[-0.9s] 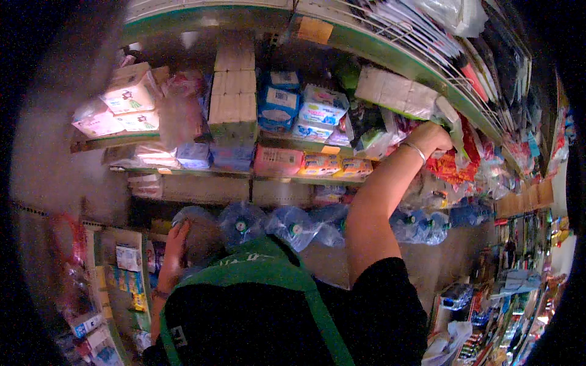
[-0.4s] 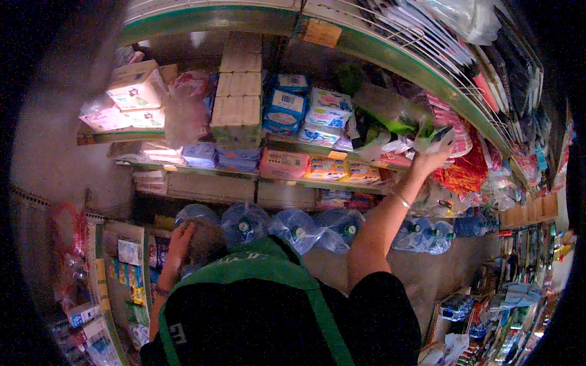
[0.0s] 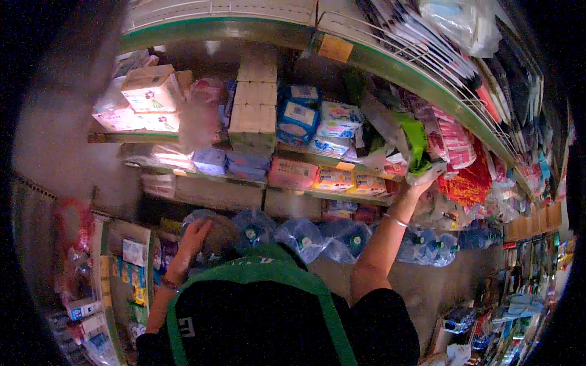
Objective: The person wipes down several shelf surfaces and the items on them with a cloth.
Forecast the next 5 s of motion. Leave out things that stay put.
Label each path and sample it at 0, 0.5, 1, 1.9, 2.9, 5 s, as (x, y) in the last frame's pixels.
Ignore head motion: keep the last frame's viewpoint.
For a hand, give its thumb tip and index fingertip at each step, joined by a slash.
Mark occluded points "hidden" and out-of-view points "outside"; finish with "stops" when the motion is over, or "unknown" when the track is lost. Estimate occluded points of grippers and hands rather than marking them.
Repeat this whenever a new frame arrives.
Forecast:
gray cleaning cloth: (218, 238) (206, 235) (170, 192) hidden outside hidden
green and white tissue pack: (397, 134) (380, 127) (287, 91) stops
left hand: (210, 222)/(209, 220) (192, 220)/(199, 216) (153, 205)/(161, 181) unknown
right hand: (419, 153)/(427, 146) (396, 161)/(403, 135) (227, 197)/(216, 165) unknown

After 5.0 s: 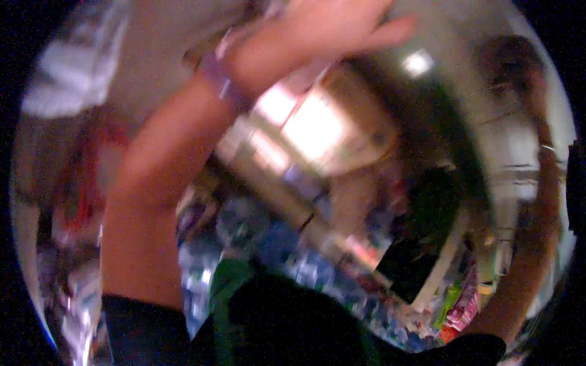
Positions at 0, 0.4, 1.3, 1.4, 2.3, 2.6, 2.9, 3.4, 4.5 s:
gray cleaning cloth: hidden (493, 68) (521, 82) (536, 101) outside outside outside outside (413, 21)
left hand: (405, 22)/outside outside outside outside (310, 14)/outside (308, 2)/outside (306, 8)/outside (308, 12)/outside outside

